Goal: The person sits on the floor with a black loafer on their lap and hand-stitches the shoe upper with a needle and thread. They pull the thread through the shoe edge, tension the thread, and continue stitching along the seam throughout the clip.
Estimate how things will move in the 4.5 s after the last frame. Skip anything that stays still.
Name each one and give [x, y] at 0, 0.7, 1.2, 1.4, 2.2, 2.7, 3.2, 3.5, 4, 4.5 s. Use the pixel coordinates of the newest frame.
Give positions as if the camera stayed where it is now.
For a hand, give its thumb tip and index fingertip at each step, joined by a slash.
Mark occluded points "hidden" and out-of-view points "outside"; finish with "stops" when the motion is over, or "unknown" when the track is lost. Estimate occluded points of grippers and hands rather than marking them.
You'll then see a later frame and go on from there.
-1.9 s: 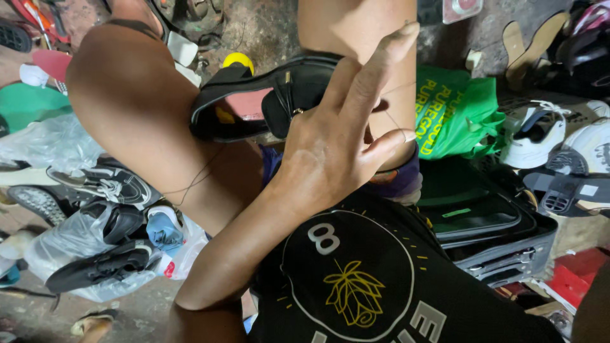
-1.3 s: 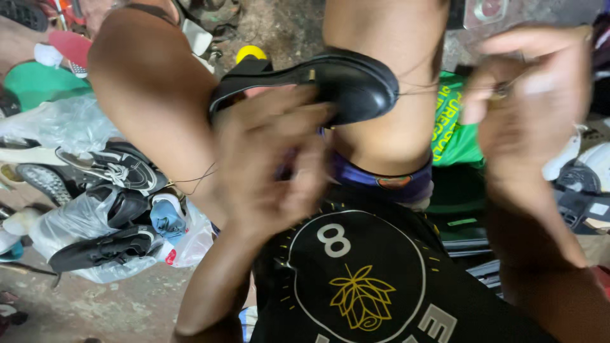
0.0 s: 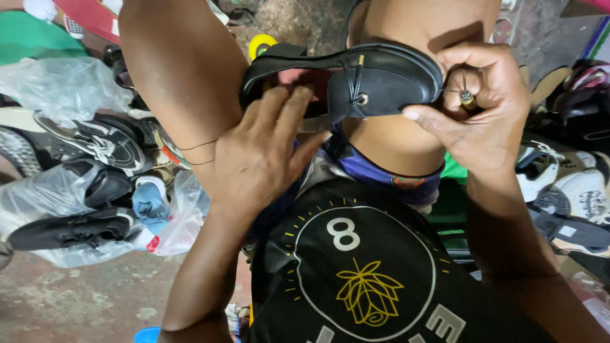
wooden-handled stitching awl: [466, 96] [493, 127] [513, 112] [559, 85] [514, 49] [492, 90] [476, 120] [480, 116] [465, 109] [474, 103]
black sewing thread: [452, 88] [462, 96] [463, 101] [478, 93] [226, 135] [487, 79] stops
left hand: [315, 131]/[299, 98] [323, 112]/[290, 131] [317, 107]/[317, 99] [331, 109]/[318, 111] [334, 107]/[322, 107] [397, 110]/[397, 102] [395, 117]/[394, 107] [395, 117]/[395, 106] [416, 118]/[410, 94] [411, 110]/[402, 86]
right hand: [405, 111]/[449, 60] [446, 152]/[479, 64] [471, 105]/[483, 106] [508, 93]/[502, 102] [484, 35]/[474, 64] [522, 91]/[503, 97] [475, 123]/[470, 104] [485, 124]/[472, 105] [492, 119]/[460, 100] [463, 113]/[456, 110]

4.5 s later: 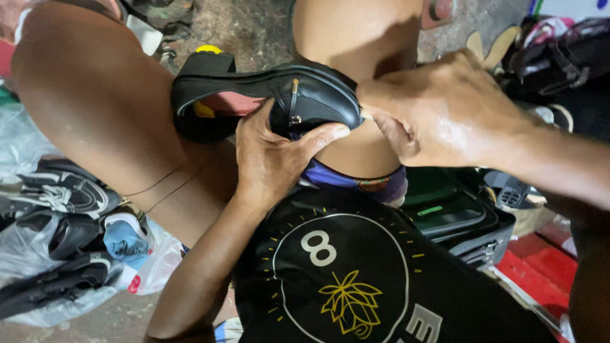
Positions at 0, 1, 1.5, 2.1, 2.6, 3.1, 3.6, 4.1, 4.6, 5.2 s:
black loafer: [272, 98] [278, 104] [278, 104] [283, 100] [279, 102] [288, 100] [284, 103] [290, 104] [300, 108] [300, 108]
wooden-handled stitching awl: [408, 107] [424, 91] [427, 99] [391, 100] hidden hidden hidden [449, 70] hidden hidden
black sewing thread: [170, 185] [147, 221] [136, 240] hidden hidden hidden hidden [394, 90] [405, 91] [414, 94]
left hand: [345, 127]/[332, 103] [241, 182]/[224, 172] [214, 174]/[225, 176] [297, 117]/[313, 110] [292, 135]/[312, 121] [296, 132]/[305, 133] [283, 138]/[307, 123] [275, 134]/[300, 116] [391, 145]/[388, 118] [417, 96]/[419, 58]
right hand: [402, 116]/[393, 115] [406, 97]/[395, 82] [402, 110]/[396, 93] [407, 104]/[410, 93] [379, 111]/[387, 95] [401, 113]/[401, 89] [389, 110]/[407, 92] [416, 93]/[467, 73] [441, 100]/[485, 97] [396, 133]/[414, 103]

